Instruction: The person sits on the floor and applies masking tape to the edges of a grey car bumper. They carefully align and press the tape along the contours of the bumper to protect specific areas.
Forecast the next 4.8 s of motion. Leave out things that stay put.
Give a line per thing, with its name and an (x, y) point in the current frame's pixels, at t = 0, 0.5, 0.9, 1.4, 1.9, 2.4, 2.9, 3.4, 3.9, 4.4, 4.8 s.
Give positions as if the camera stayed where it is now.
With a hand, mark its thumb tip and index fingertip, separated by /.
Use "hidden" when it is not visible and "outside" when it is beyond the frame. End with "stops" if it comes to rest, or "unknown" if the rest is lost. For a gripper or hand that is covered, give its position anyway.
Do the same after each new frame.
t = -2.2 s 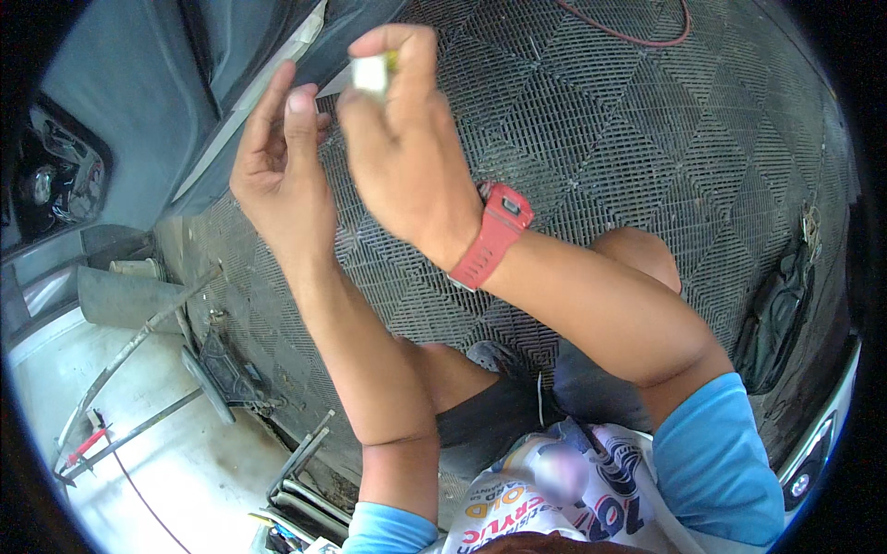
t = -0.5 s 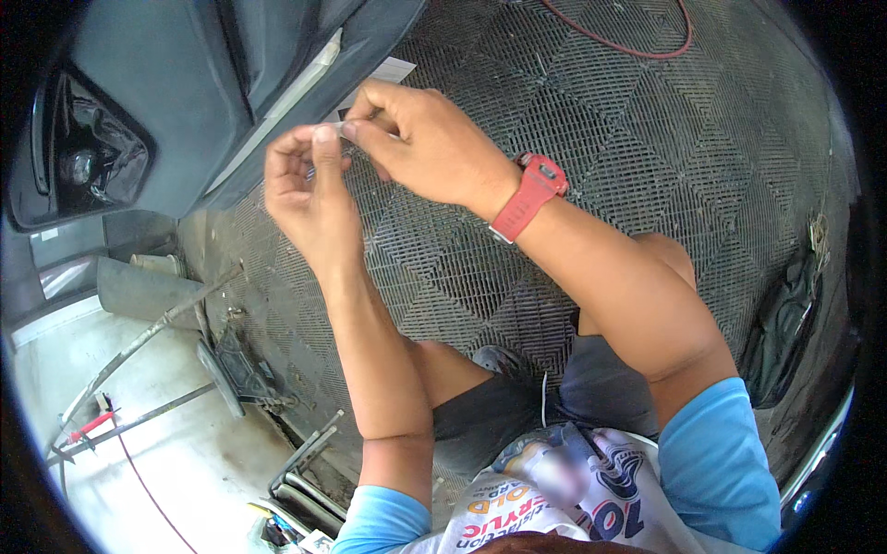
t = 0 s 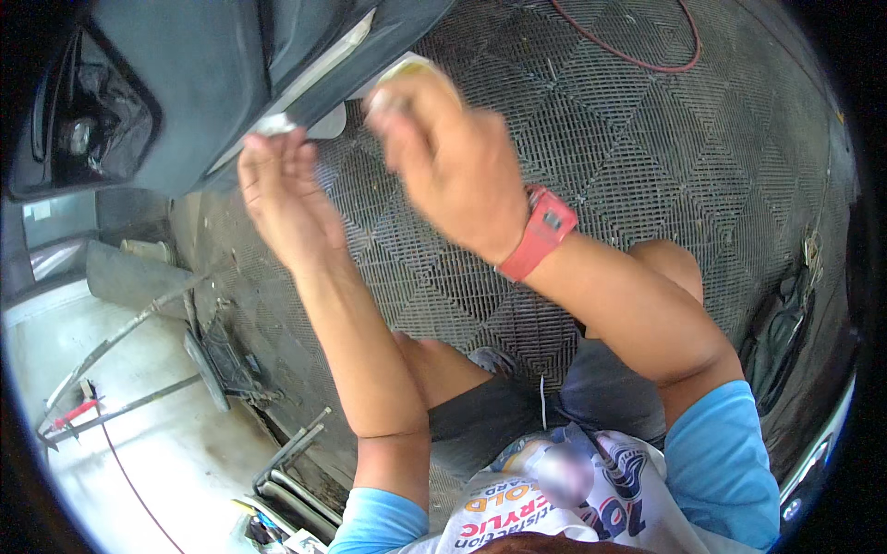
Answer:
masking tape roll with yellow core: (402, 72) (472, 48) (463, 22) (476, 56) (490, 47) (514, 50) (527, 46) stops
small scrap of masking tape: (274, 125) (371, 89) (382, 116) (379, 83) (403, 83) (364, 36) (360, 22) stops
left hand: (251, 141)/(270, 129) (305, 116)/(358, 94) (386, 121)/(366, 97) (354, 98)/(362, 86) (397, 93)/(394, 85) (371, 45)/(348, 43) (366, 22)/(325, 49) (365, 15)/(321, 46) (370, 14)/(320, 47) (362, 20)/(325, 54) (360, 15)/outside
right hand: (384, 119)/(389, 95) (388, 95)/(395, 83) (413, 115)/(409, 98) (390, 104)/(401, 83) (421, 92)/(423, 88) (445, 59)/(448, 64) (461, 45)/(464, 59) (461, 48)/(464, 62) (464, 52)/(465, 64) (472, 47)/(474, 58) (466, 52)/(468, 65)

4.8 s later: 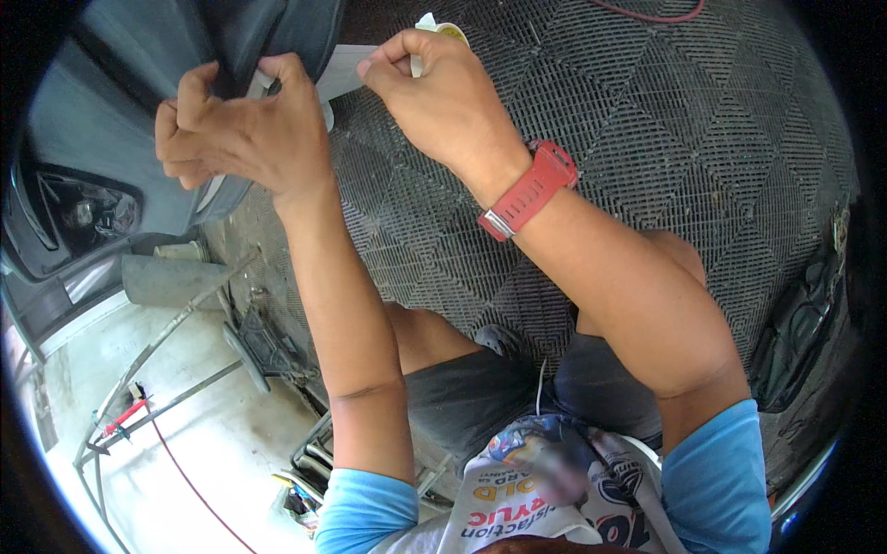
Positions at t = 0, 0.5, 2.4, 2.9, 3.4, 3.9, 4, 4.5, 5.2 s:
masking tape roll with yellow core: (439, 40) (430, 48) (453, 35) (452, 34) (458, 34) (360, 107) (355, 137) (357, 176) (329, 91)
left hand: (264, 63)/(205, 84) (272, 82)/(196, 129) (273, 81)/(140, 193) (277, 72)/(128, 88) (272, 96)/(121, 132) (312, 154)/(266, 143) (340, 171)/(325, 151) (339, 167)/(343, 165) (200, 209)/(195, 214)
right hand: (370, 71)/(384, 79) (362, 80)/(373, 86) (383, 61)/(394, 71) (383, 61)/(394, 71) (386, 61)/(396, 71) (370, 130)/(360, 81) (369, 159)/(347, 108) (353, 198)/(328, 163) (304, 92)/(327, 78)

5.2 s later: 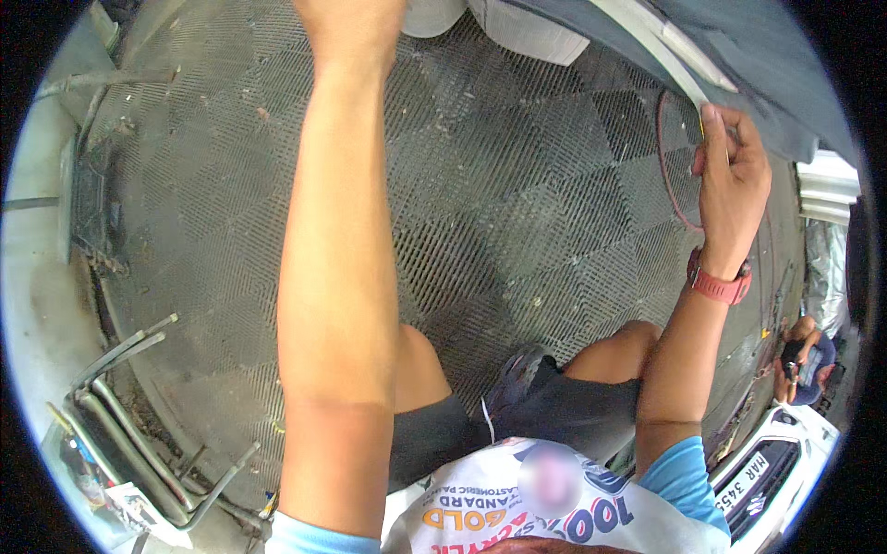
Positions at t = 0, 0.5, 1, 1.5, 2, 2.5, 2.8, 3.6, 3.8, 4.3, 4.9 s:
masking tape roll with yellow core: (704, 132) (709, 124) (708, 135) (693, 135) (701, 128) (704, 133) (702, 120) (694, 148) (703, 135) (706, 128) (706, 124)
long strip of masking tape: (654, 50) outside outside outside outside (618, 9) outside outside outside outside (641, 12)
right hand: (705, 113)/(700, 119) (713, 96)/(709, 106) (713, 103)/(708, 115) (698, 107)/(696, 121) (698, 102)/(701, 112) (701, 104)/(704, 117) (704, 74)/(704, 97) (699, 90)/(700, 120) (704, 72)/(704, 102) (705, 64)/(706, 87) (703, 55)/(704, 82)

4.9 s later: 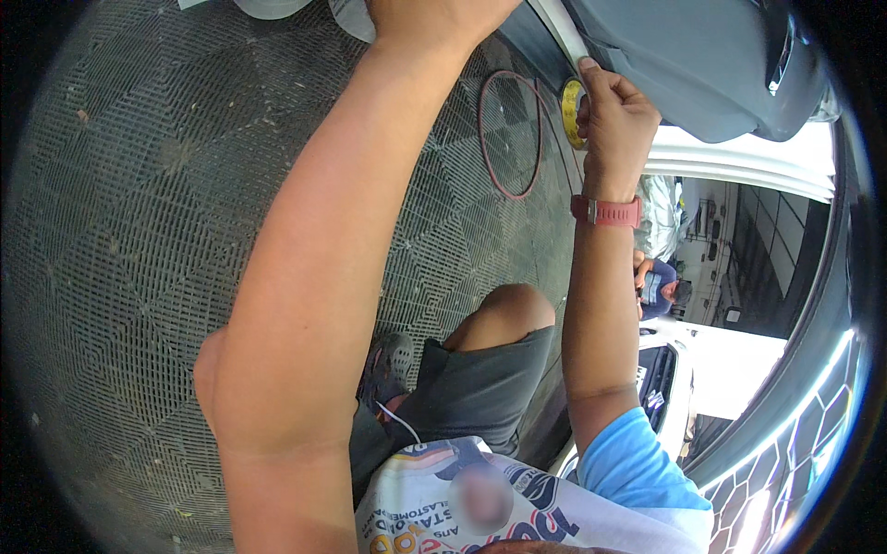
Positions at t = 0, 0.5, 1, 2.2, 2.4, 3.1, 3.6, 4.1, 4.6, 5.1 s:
masking tape roll with yellow core: (575, 114) (572, 111) (571, 112) (549, 223) (533, 223) (509, 121) (420, 76) (415, 105) (479, 87) (475, 63)
long strip of masking tape: (559, 24) (571, 39) (578, 46) (572, 40) (570, 37) outside stops
medium strip of masking tape: hidden hidden hidden hidden hidden hidden hidden (389, 25) outside (335, 70)
left hand: outside outside (541, 10)/outside (562, 44)/outside (559, 56)/outside outside (413, 30)/(387, 38) outside outside outside
right hand: (587, 61)/(579, 81) (587, 62)/(577, 79) (585, 63)/(578, 78) (590, 202)/(574, 203) (574, 201)/(560, 203) (505, 137)/(552, 88) (435, 65)/(447, 14) (423, 82)/(412, 79) (473, 52)/(477, 67) (410, 37)/(444, 20)

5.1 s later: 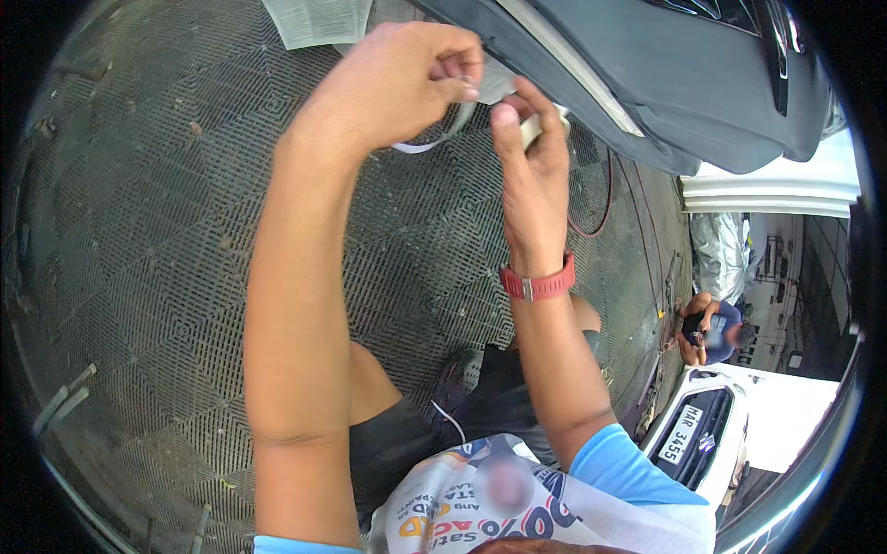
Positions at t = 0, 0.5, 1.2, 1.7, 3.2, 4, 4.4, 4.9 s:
masking tape roll with yellow core: (538, 129) (592, 96) (595, 86) (595, 86) (593, 95) (602, 95) (604, 95) (596, 119)
medium strip of masking tape: (446, 133) (479, 9) outside outside outside (503, 0) (507, 4) (510, 8)
left hand: (466, 84)/(457, 76) outside outside outside outside outside outside outside
right hand: (494, 113)/(515, 95) (526, 64)/(533, 65) (535, 37)/(543, 44) (536, 42)/(541, 52) (541, 46)/(550, 51) (545, 47)/(551, 55) (545, 45)/(551, 55) (574, 74)/(576, 94)

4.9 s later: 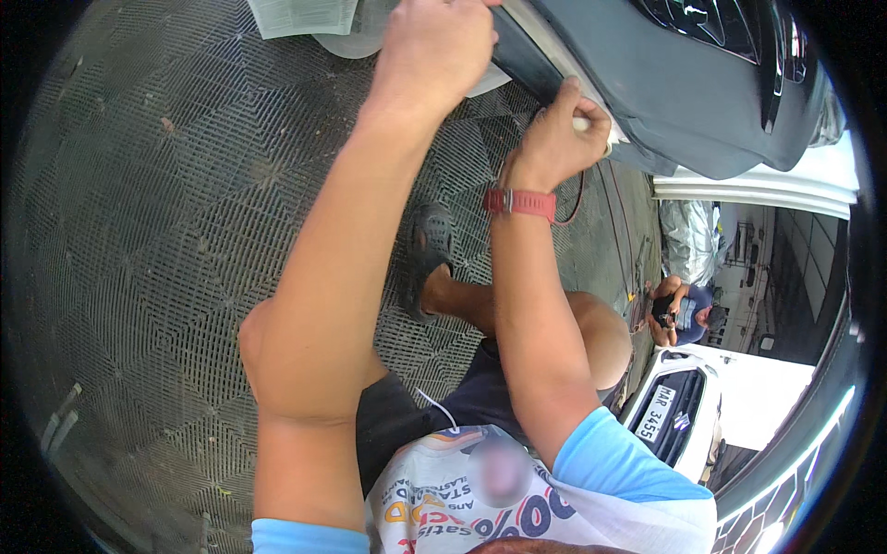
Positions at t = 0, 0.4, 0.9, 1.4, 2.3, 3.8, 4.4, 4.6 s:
masking tape roll with yellow core: (586, 127) (513, 133) (446, 117) (502, 94) hidden (476, 72) (461, 42) (459, 40)
medium strip of masking tape: (534, 30) (513, 16) (513, 16) (513, 16) (513, 16) hidden hidden hidden
short piece of masking tape: hidden hidden (461, 81) outside (461, 4) outside hidden hidden
left hand: outside (487, 2)/outside (481, 60)/(454, 56) outside outside outside outside outside
right hand: (568, 83)/(567, 102) (500, 138)/(530, 122) (461, 79)/(452, 84) (472, 62)/(506, 50) (474, 17)/(478, 20) (501, 8)/(498, 5) outside outside

